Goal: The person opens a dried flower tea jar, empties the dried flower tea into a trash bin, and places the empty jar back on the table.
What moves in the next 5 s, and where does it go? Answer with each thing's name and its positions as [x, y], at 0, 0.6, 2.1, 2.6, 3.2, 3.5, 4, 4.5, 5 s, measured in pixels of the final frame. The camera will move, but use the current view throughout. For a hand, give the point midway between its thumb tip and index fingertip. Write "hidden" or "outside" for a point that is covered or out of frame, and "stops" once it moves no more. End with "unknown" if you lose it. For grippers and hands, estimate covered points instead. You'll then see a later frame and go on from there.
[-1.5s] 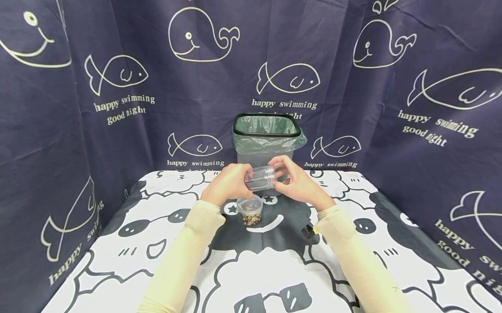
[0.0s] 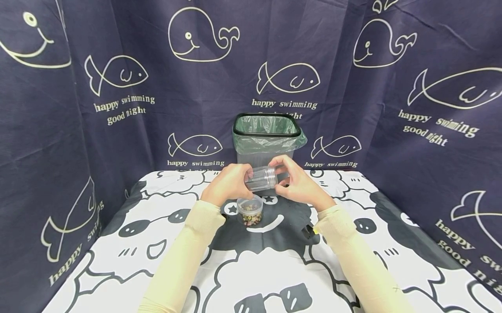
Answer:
clear plastic screw lid: [272, 177] [272, 177] [273, 176] [276, 175] [284, 173] [288, 173] [296, 175] [300, 178] [303, 182]
right hand: [278, 177] [277, 177] [278, 177] [279, 175] [287, 172] [293, 172] [300, 174] [304, 178] [308, 185]

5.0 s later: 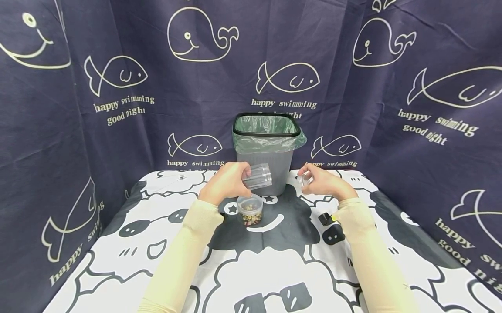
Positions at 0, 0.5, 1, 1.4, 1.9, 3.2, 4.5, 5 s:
clear plastic tea jar: [256, 177] [257, 177] [257, 177] [257, 178] [256, 178] [256, 177] [250, 147] [245, 118]
clear plastic screw lid: [303, 182] [305, 190] [305, 199] [305, 204] [306, 209] [307, 214] hidden hidden
left hand: [253, 185] [253, 186] [253, 186] [253, 185] [253, 185] [253, 185] [246, 155] [240, 129]
right hand: [308, 184] [310, 192] [310, 203] [308, 209] [309, 213] [310, 217] stops

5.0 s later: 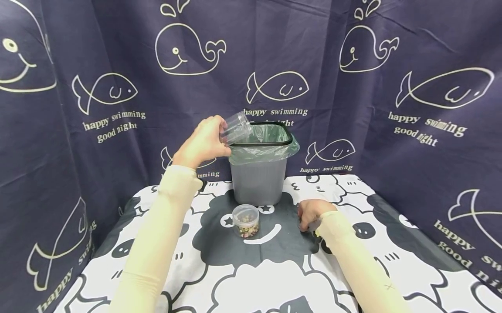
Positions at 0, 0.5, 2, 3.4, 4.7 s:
clear plastic tea jar: [235, 129] [232, 116] [232, 125] [233, 126] [236, 125]
left hand: [230, 139] [225, 122] [227, 123] [227, 122] [233, 121]
right hand: [308, 227] [309, 227] [310, 228] [309, 228] [289, 148]

